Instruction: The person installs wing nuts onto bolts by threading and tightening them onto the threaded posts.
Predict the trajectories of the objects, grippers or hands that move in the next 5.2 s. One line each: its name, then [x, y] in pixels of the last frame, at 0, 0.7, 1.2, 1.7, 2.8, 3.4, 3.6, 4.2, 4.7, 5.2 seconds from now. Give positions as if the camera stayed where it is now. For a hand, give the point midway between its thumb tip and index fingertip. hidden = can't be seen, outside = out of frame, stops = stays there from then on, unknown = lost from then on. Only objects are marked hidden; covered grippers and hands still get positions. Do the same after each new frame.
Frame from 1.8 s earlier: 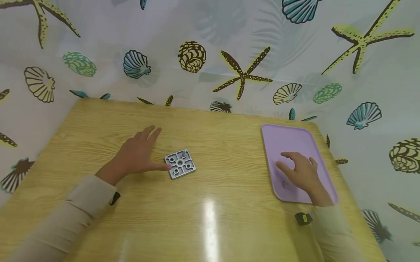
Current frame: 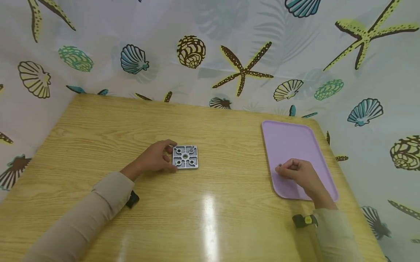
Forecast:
small metal wing nut: [280, 166] [227, 148] [203, 146] [194, 144] stops
right hand: [276, 168] [226, 150] [205, 147] [196, 146] [195, 145] [196, 144] [196, 144] [196, 145] [199, 143] [198, 140]

